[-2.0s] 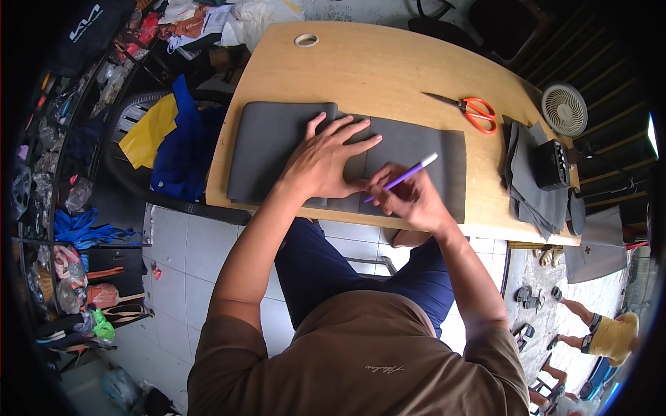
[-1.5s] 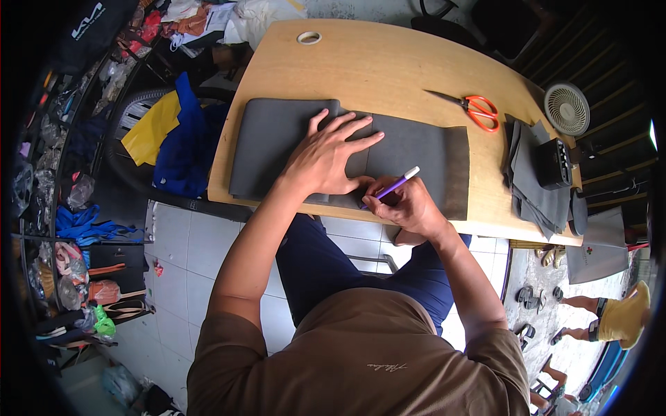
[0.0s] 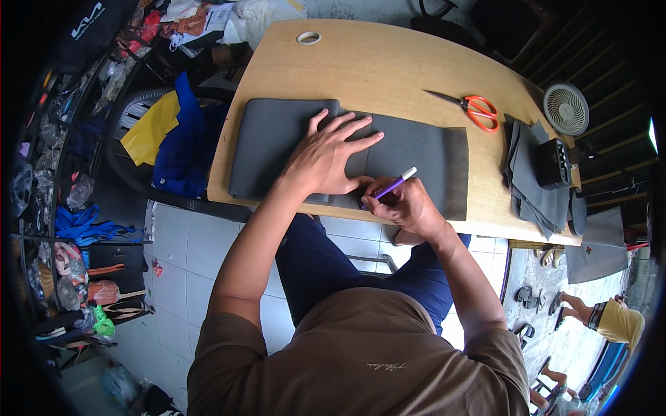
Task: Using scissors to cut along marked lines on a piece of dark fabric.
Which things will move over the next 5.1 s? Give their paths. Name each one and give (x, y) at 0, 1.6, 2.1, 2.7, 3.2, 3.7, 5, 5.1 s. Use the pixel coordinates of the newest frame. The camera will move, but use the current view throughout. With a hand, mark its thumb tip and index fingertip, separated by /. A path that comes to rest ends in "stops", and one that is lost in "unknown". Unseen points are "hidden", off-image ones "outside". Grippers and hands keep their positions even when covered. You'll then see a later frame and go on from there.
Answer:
purple pen with white cap: (390, 187) (420, 118) (431, 117) stops
dark rectangular template sheet: (412, 156) (412, 156) (434, 175) (463, 179) (528, 148) (540, 159) (537, 187) (538, 188)
left hand: (363, 178)/(381, 134) (388, 186)/(396, 143) (394, 163)/(403, 129) (416, 124)/(420, 106) (498, 139)/(490, 92) (520, 159)/(525, 138) (530, 189)/(522, 133) (530, 189)/(522, 134)
right hand: (364, 199)/(370, 198) (435, 123)/(435, 114) (465, 162)/(479, 151) (494, 165)/(495, 164) (544, 147)/(539, 149) (551, 166)/(561, 155) (548, 163)/(567, 159) (548, 164)/(567, 160)

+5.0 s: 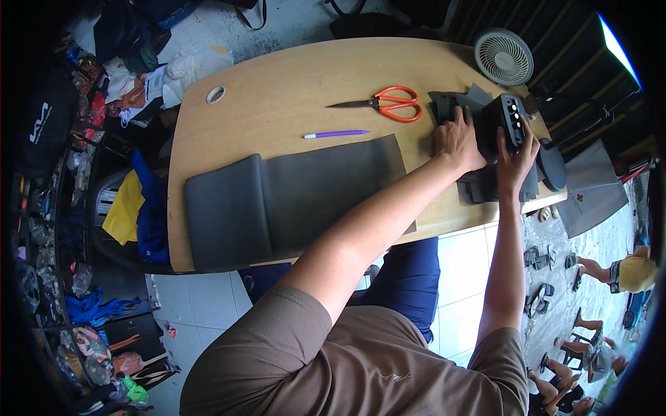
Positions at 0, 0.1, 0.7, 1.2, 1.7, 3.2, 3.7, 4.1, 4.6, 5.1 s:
purple pen with white cap: (336, 134) (336, 134) (336, 134) (336, 134) (330, 128) (378, 164) stops
orange-handled scissors: (378, 104) (378, 104) (378, 104) (378, 104) (378, 104) (378, 104) (384, 101) (396, 91) (360, 245) (338, 298)
long folded dark fabric: (291, 203) (291, 203) (291, 203) (291, 203) (295, 204) hidden (305, 188) stops
left hand: (489, 160)/(461, 103) (489, 161)/(462, 104) (489, 160)/(471, 108) (275, 189)/(272, 167) (289, 213)/(286, 179) unknown
right hand: (500, 126)/(520, 113) (501, 127)/(522, 114) (502, 126)/(531, 120) (390, 99)/(387, 87) (348, 133)/(349, 127) (396, 161)/(394, 154) (396, 102)/(391, 87) (408, 92)/(409, 79) (360, 245)/(352, 258) (339, 296)/(333, 313)

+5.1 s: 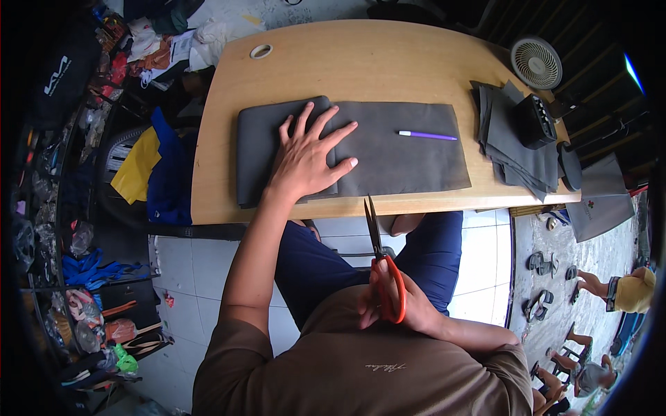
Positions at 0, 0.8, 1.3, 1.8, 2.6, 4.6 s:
orange-handled scissors: (381, 260) (379, 256) (374, 259) (379, 250) (375, 241) (374, 240)
right hand: (380, 259)/(367, 280) (376, 255)/(364, 273) (375, 256)/(361, 279) (379, 248)/(361, 265) (371, 246)/(361, 259) (362, 252)/(370, 263)

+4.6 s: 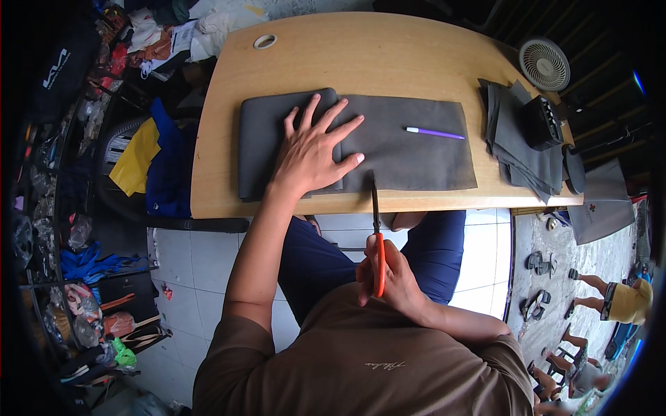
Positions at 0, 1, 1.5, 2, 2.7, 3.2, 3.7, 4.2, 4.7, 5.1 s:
orange-handled scissors: (378, 236) (378, 228) (378, 228) (378, 229) (377, 224) (378, 219) stops
right hand: (365, 248)/(372, 259) (372, 229)/(366, 248) (364, 245)/(369, 250) (363, 244)/(371, 253) (373, 229)/(364, 245) (374, 222)/(364, 237) stops

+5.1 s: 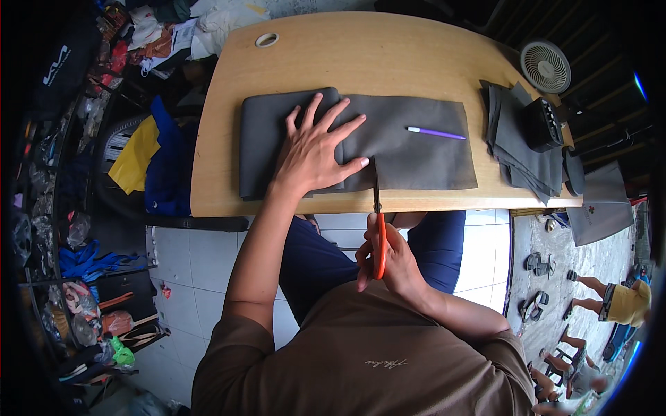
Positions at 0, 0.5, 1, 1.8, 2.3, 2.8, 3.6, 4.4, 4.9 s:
orange-handled scissors: (379, 215) (379, 209) (378, 207) (379, 208) (379, 200) (379, 197) (379, 197) (379, 186) (379, 187)
right hand: (375, 222)/(365, 234) (378, 207)/(363, 229) (377, 210)/(361, 227) (379, 209)/(363, 230) (377, 202)/(360, 215) (377, 198)/(360, 214) (377, 201)/(360, 215) (380, 182)/(360, 205) (374, 188)/(358, 204)

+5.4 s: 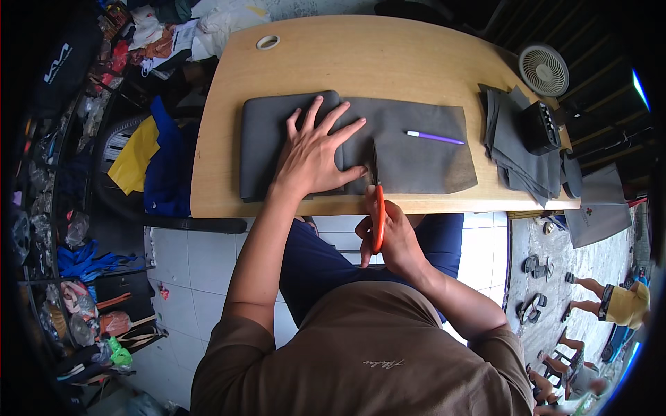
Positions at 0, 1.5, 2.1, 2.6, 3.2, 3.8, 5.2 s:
orange-handled scissors: (379, 189) (380, 178) (378, 178) (380, 170) (379, 170) (379, 170) (379, 161)
right hand: (376, 192)/(358, 203) (374, 175)/(362, 204) (372, 175)/(364, 206) (380, 163)/(362, 190) (369, 174)/(360, 191) (362, 184)/(364, 195) (368, 161)/(361, 186)

